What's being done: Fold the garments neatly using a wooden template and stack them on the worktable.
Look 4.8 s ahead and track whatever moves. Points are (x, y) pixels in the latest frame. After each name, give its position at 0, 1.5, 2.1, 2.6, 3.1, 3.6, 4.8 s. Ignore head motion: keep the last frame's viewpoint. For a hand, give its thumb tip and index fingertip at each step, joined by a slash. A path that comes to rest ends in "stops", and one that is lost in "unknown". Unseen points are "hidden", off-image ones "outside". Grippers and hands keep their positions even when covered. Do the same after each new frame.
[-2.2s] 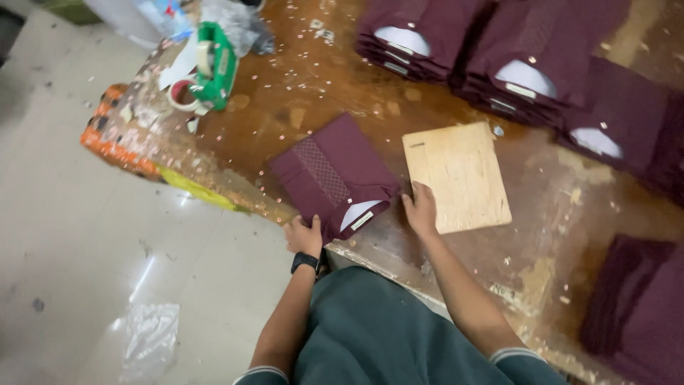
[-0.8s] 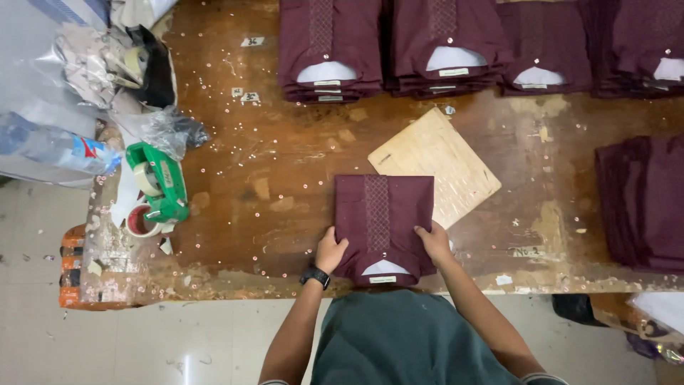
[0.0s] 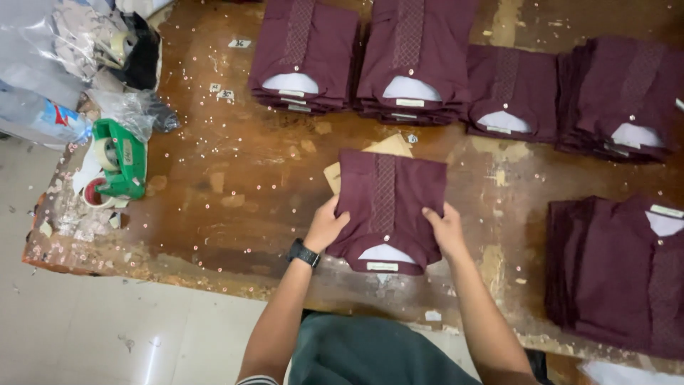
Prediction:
maroon shirt with patterned placket: (388, 210) (408, 62) stops
left hand: (349, 211)/(349, 189) (348, 291)/(344, 270) outside outside outside outside outside
right hand: (424, 208)/(425, 198) (366, 285)/(362, 276) (287, 346)/(280, 337) outside outside outside outside

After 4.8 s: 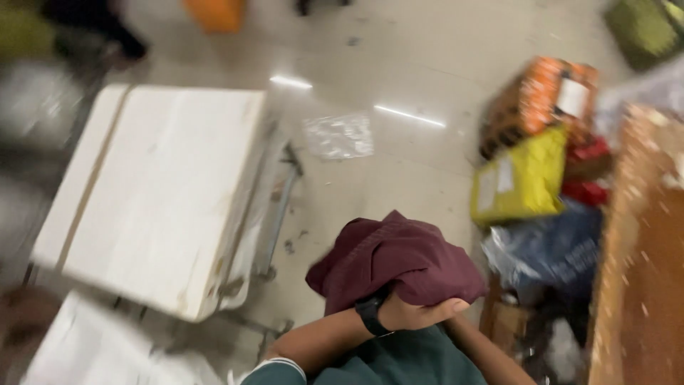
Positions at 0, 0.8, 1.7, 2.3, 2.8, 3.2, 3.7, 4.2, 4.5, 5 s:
maroon shirt with patterned placket: (395, 262) (568, 356) outside outside outside outside outside outside outside outside
left hand: (460, 305)/(455, 295) outside (595, 363)/(583, 338) outside outside (654, 290)/(660, 280) outside outside outside outside
right hand: (451, 271)/(437, 263) outside outside outside unknown

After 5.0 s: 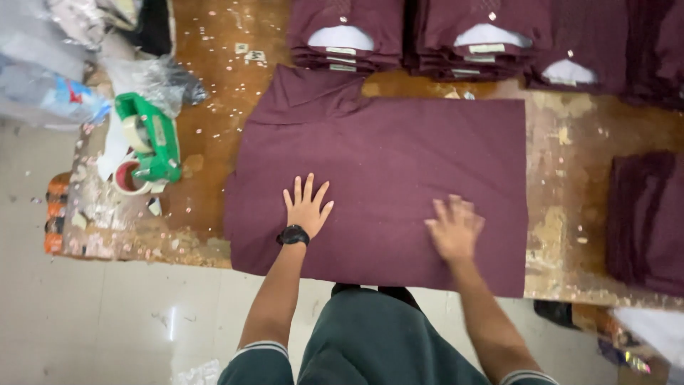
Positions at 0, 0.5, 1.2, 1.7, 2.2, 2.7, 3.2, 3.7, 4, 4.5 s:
wooden folding board: hidden hidden hidden hidden (668, 137) (430, 191) (324, 213) (283, 202) (279, 202) (265, 189)
maroon shirt with patterned placket: (379, 187) (400, 203) (405, 194) (354, 204) stops
left hand: (331, 202)/(327, 182) (411, 224)/(412, 204) (428, 219)/(422, 196) (429, 220)/(423, 196) (432, 229)/(426, 203) (342, 241)/(360, 226) (252, 251)/(244, 233) (207, 231)/(201, 215) (201, 232)/(189, 217) (259, 271)/(251, 252)
right hand: (433, 220)/(438, 200) (440, 238)/(440, 217) (502, 165)/(507, 167) (509, 168)/(522, 162) outside (513, 166)/(522, 166) (363, 178)/(372, 169) (344, 248)/(350, 232) (424, 279)/(437, 269) (426, 284)/(422, 284)

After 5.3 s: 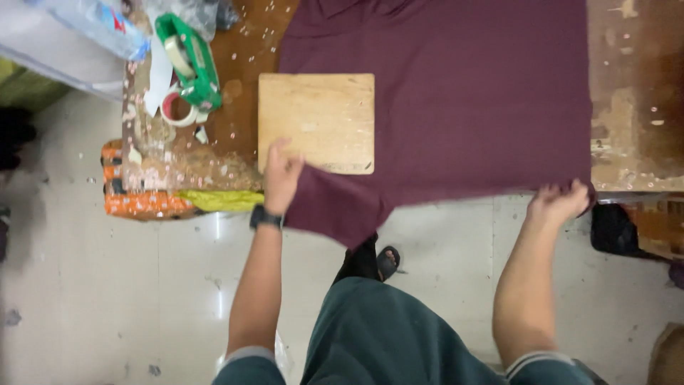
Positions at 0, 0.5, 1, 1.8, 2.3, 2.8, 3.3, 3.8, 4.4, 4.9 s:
maroon shirt with patterned placket: (438, 112) (442, 77) (440, 79) (450, 71) (446, 49) (441, 52) (442, 63) (436, 93) (428, 83) (427, 94)
left hand: (301, 154)/(282, 138) (361, 145)/(360, 123) (392, 135)/(395, 110) (402, 125)/(401, 102) (406, 98)/(401, 77) (319, 11)/outside (314, 67)/(313, 71) (307, 101)/(301, 108) (308, 129)/(299, 130) (399, 119)/(399, 99)
right hand: (573, 180)/(576, 182) (488, 165)/(494, 156) (482, 157)/(491, 142) (545, 90)/(550, 87) (554, 86)/(571, 71) outside (587, 61)/(583, 52) (495, 73)/(496, 64) (396, 117)/(393, 101) (414, 119)/(408, 111)

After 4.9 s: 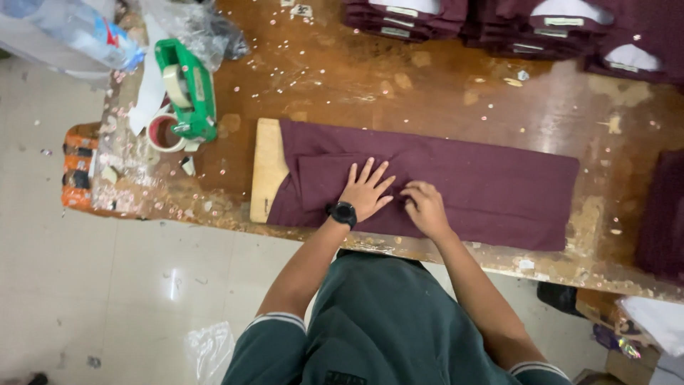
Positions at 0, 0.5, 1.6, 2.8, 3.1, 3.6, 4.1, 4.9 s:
maroon shirt with patterned placket: (422, 182) (429, 186) (439, 199) (429, 212) (416, 210) (381, 185) (377, 182) (396, 187)
left hand: (391, 198)/(394, 177) (403, 203)/(403, 184) (550, 271)/(558, 242) (490, 254)/(470, 246) (505, 268)/(480, 244) (459, 248)/(457, 231) (477, 253)/(464, 229) (496, 235)/(498, 229)
right hand: (405, 201)/(401, 191) (516, 202)/(532, 198) (564, 177)/(569, 160) (527, 217)/(509, 211) (515, 216)/(495, 211) (489, 206)/(477, 199) (506, 194)/(498, 181) (495, 196)/(502, 181)

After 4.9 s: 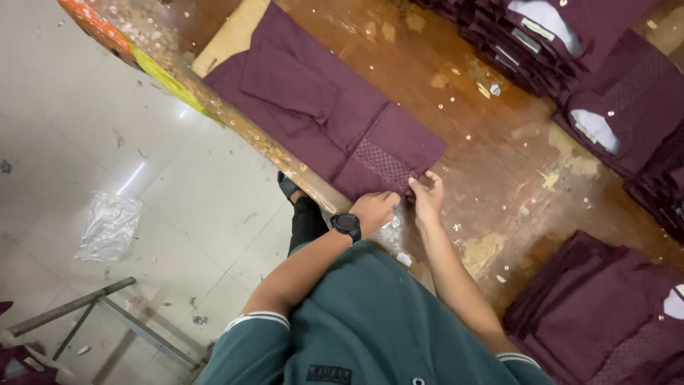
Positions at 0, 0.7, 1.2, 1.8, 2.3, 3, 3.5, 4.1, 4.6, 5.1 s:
wooden folding board: (230, 38) (230, 38) (230, 38) (230, 38) (230, 38) (230, 38) (212, 6) (287, 132) (295, 137) (286, 133)
maroon shirt with patterned placket: (326, 112) (327, 110) (324, 107) (325, 110) (295, 93) (190, 20) (204, 24) (240, 57) (256, 69) (249, 69)
left hand: (390, 210)/(393, 202) (391, 209)/(396, 204) (390, 208)/(396, 203) (382, 216)/(383, 193) (347, 189)/(357, 164) (211, 80)/(218, 91) (175, 48)/(179, 60) (234, 139)/(236, 126) (244, 128)/(243, 127) (240, 112)/(244, 102)
right hand: (411, 178)/(426, 172) (421, 172)/(432, 172) (427, 172)/(432, 172) (426, 192)/(424, 170) (379, 147)/(376, 142) outside (274, 14)/(288, 7) (342, 87)/(329, 74) (336, 91)/(343, 83) (340, 95)/(349, 84)

